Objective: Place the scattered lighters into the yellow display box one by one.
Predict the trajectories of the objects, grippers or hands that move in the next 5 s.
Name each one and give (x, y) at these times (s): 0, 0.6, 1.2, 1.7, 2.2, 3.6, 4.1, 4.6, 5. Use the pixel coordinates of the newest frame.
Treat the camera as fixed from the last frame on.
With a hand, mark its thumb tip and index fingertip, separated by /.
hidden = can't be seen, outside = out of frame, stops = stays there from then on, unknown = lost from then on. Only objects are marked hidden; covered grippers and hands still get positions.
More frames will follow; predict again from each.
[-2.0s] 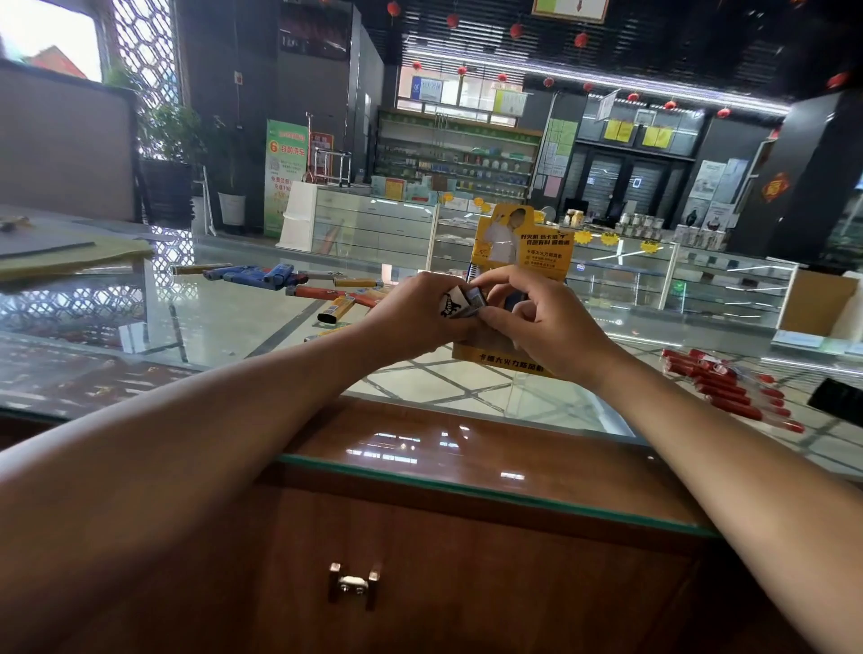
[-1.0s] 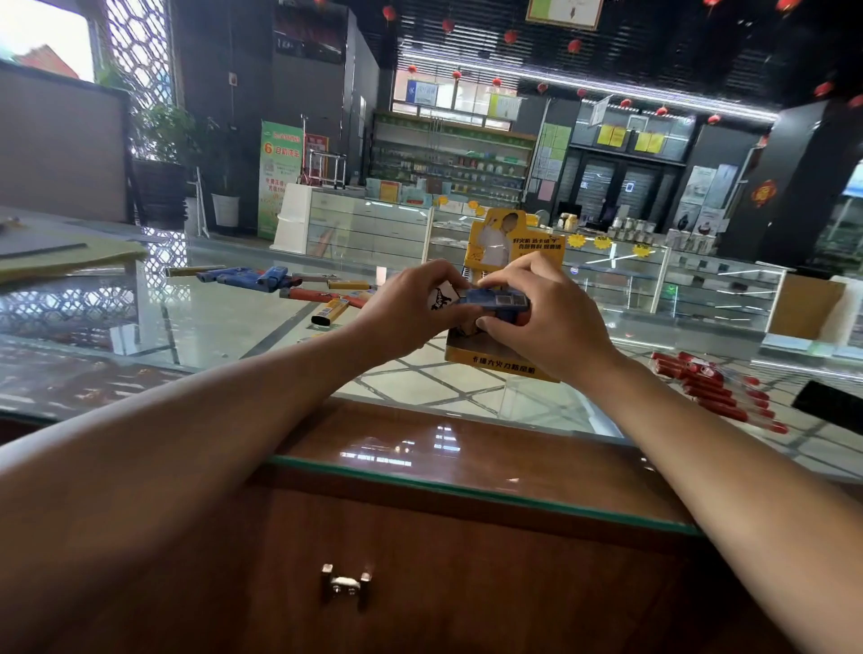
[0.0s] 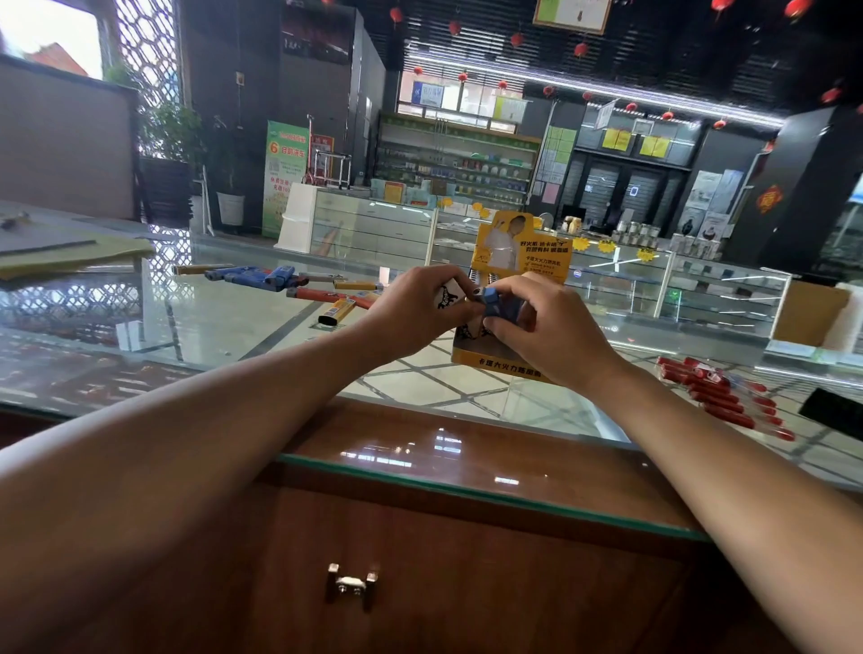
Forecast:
white lighter with black lettering: (450, 295) (447, 299) (447, 301) (447, 302) (449, 302) (479, 314) (469, 302) (478, 295) (486, 318)
left hand: (478, 308)/(474, 300) (470, 308)/(472, 307) (468, 310)/(469, 309) (469, 311)/(469, 309) (471, 314)/(470, 310) (487, 315)/(481, 298) (480, 317)/(464, 277) (475, 298)/(476, 297) (489, 320)/(494, 314)
right hand: (489, 320)/(486, 293) (512, 295)/(511, 259) (531, 291)/(527, 276) (529, 300)/(527, 284) (528, 296)/(525, 284) (501, 302)/(496, 287) (500, 302)/(496, 296) (487, 314)/(492, 313) (496, 299)/(499, 286)

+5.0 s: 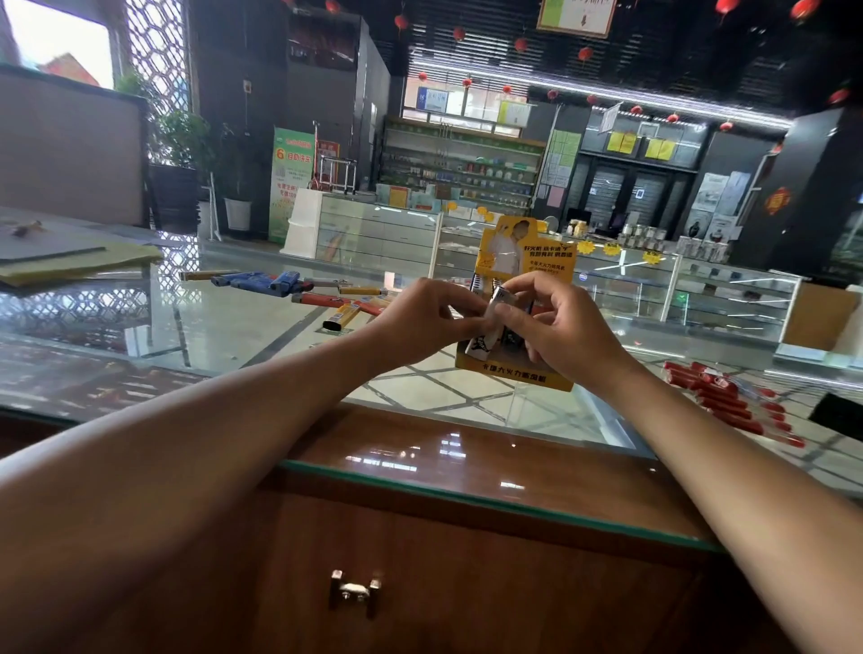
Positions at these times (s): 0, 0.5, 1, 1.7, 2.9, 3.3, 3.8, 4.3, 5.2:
white lighter with black lettering: (489, 322) (528, 305) (559, 314) (558, 324) (557, 333) hidden hidden hidden hidden
left hand: (492, 325)/(498, 318) (466, 349)/(466, 351) (469, 347)/(470, 349) (470, 348)/(471, 350) (470, 344)/(472, 346) (427, 275)/(428, 280) (422, 313)/(411, 298) (425, 326)/(414, 300) (424, 354)/(442, 330)
right hand: (499, 304)/(502, 290) (541, 281)/(542, 277) (564, 286)/(566, 282) (562, 301)/(561, 293) (549, 299)/(545, 292) (509, 324)/(503, 320) (492, 339)/(485, 336) stops

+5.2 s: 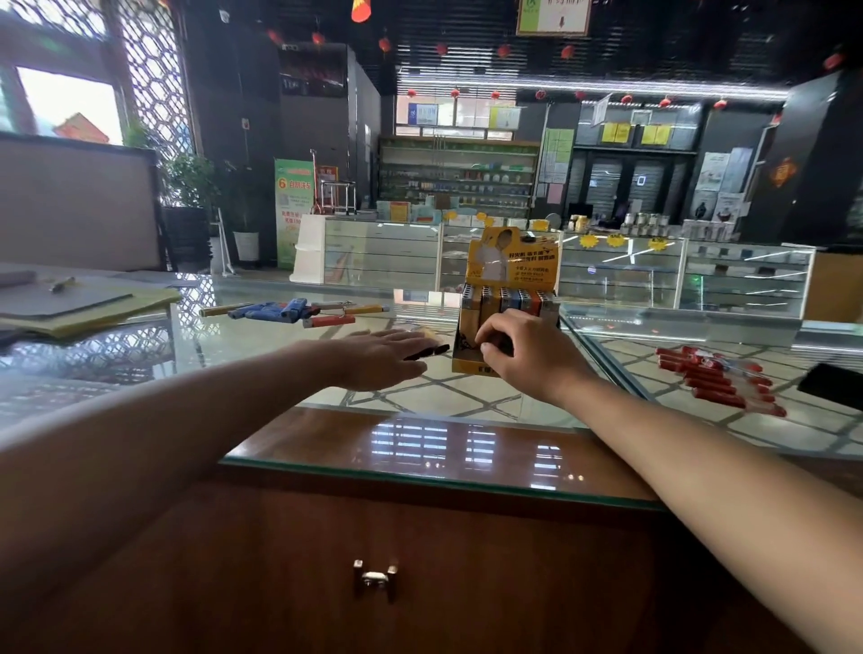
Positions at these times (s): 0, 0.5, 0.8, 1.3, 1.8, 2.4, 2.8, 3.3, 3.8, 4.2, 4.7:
tan lighter with black lettering: hidden hidden hidden hidden hidden hidden (427, 320) (455, 312) (447, 301) (465, 289) (499, 288)
orange-red lighter: hidden (411, 352) (411, 352) (424, 338) (429, 298) (404, 280) (416, 297) (429, 287) (408, 282) (416, 284) (430, 291)
left hand: (423, 363)/(438, 340) (384, 347)/(443, 328) (392, 351)/(447, 334) (406, 347)/(434, 332) (429, 308)/(424, 292) (422, 278)/(424, 281) (440, 299)/(445, 292) (459, 285)/(457, 298) (446, 261)/(445, 296) (447, 266)/(450, 294) (458, 281)/(448, 307)
right hand: (483, 343)/(478, 341) (485, 343)/(477, 340) (484, 344)/(476, 340) (485, 345)/(475, 341) (485, 345)/(475, 341) (483, 344)/(475, 341) (483, 344)/(474, 323) (473, 324)/(471, 284) (448, 327)/(454, 286) (478, 295)/(477, 275) (524, 274)/(507, 259)

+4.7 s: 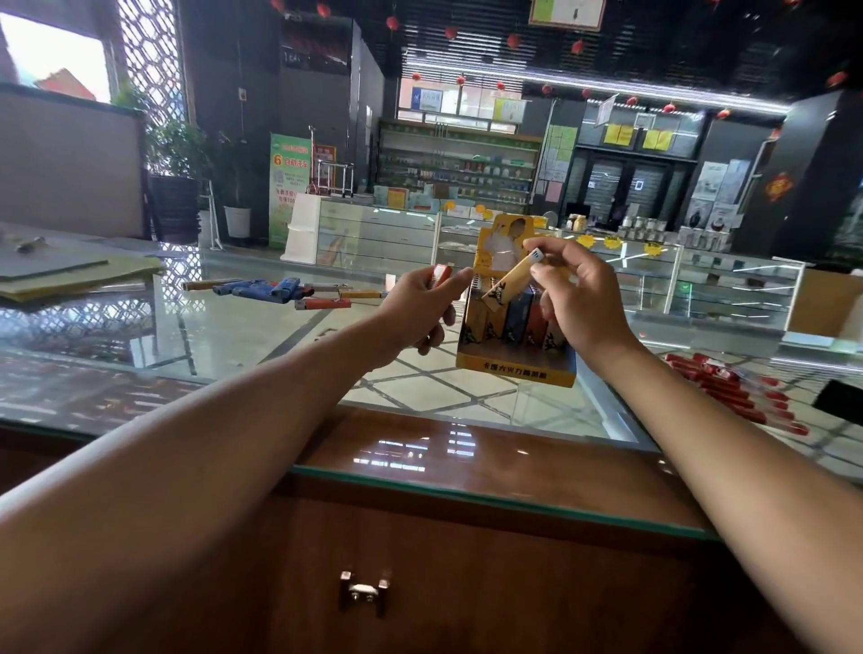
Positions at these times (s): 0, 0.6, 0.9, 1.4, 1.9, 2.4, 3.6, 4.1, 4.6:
tan lighter with black lettering: (514, 279) (510, 295) (499, 308) (483, 310) (477, 316) stops
tan lighter with black lettering: hidden hidden hidden hidden hidden (429, 311) (469, 273) (492, 271) (495, 272)
orange-red lighter: (440, 278) (439, 279) (440, 280) (430, 272) (431, 272) (415, 275) (424, 287) (437, 293) (434, 286)
left hand: (470, 269)/(456, 296) (469, 270)/(455, 299) (468, 272)/(457, 300) (457, 262)/(450, 293) (457, 263)/(450, 294) (438, 257)/(448, 287) (447, 252)/(456, 280) (474, 271)/(481, 287) (471, 263)/(469, 288)
right hand: (542, 266)/(526, 248) (527, 275)/(528, 258) (512, 285)/(515, 275) (496, 301)/(498, 285) (493, 300)/(493, 287) (497, 296)/(495, 285) (507, 273)/(499, 272) (531, 265)/(515, 256) (524, 261)/(524, 240)

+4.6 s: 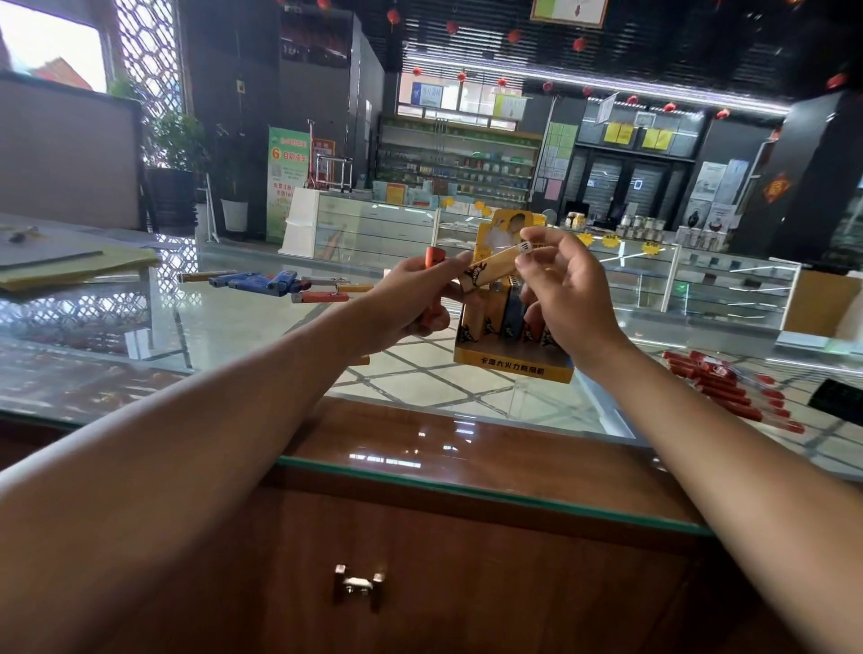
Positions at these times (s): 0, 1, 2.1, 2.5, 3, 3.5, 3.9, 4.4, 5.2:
tan lighter with black lettering: (495, 267) (479, 315) (474, 316) stops
orange-red lighter: (433, 281) (424, 269) (424, 288) (437, 276) (471, 281) (513, 290) (538, 281) (541, 305) (536, 315)
left hand: (470, 257)/(468, 283) (453, 264)/(450, 289) (429, 234)/(451, 278) (421, 223)/(454, 271) (470, 265)/(459, 270) (451, 261)/(460, 258) (470, 278)/(480, 279) (467, 283)/(475, 282) (461, 288)/(473, 282)
right hand: (524, 256)/(524, 234) (493, 290)/(495, 277) (491, 285)/(492, 278) (496, 278)/(494, 275) (503, 262)/(502, 260) (532, 251)/(534, 239) (557, 247)/(556, 239) (554, 266)/(550, 258) (548, 279)/(542, 275)

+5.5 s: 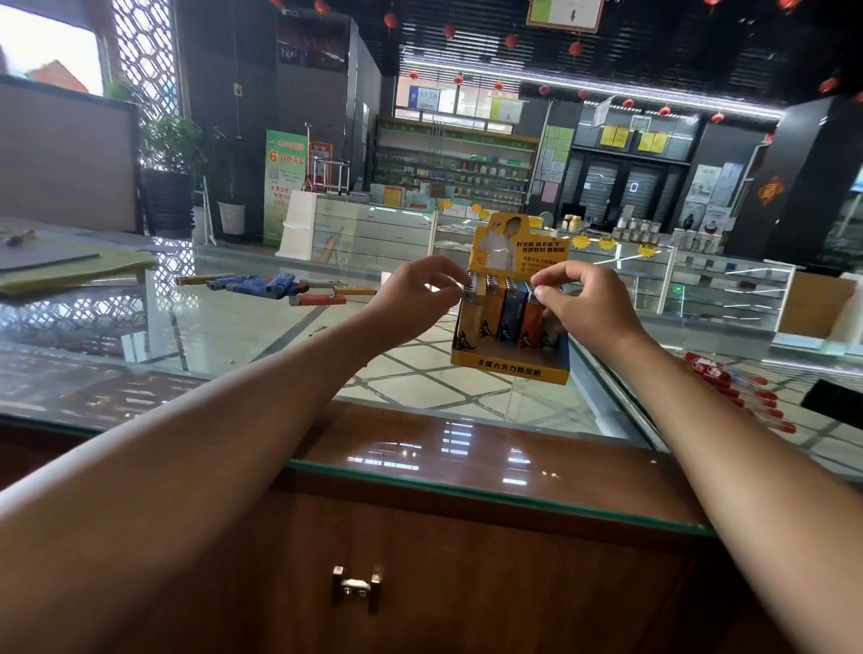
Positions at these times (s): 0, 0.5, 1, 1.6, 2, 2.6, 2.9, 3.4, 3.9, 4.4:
yellow lighter: (355, 363) (355, 363) (355, 363) (341, 328) (349, 336) (357, 345) (360, 348) (361, 348) (372, 334) (381, 331)
red lighter: (318, 299) (318, 299) (318, 299) hidden hidden hidden hidden (376, 330) (376, 323) (382, 318)
left hand: (457, 291)/(470, 284) (457, 293)/(468, 283) (427, 294)/(442, 285) (352, 340)/(347, 297) (368, 325)/(363, 297) (389, 325)/(394, 312) (398, 331)/(405, 305) (360, 359)/(398, 318) (353, 352)/(371, 330) (371, 336)/(374, 319)
right hand: (542, 284)/(535, 281) (507, 295)/(509, 287) (476, 342)/(487, 336) (480, 325)/(480, 334) (480, 322)/(478, 328) (483, 320)/(480, 328) stops

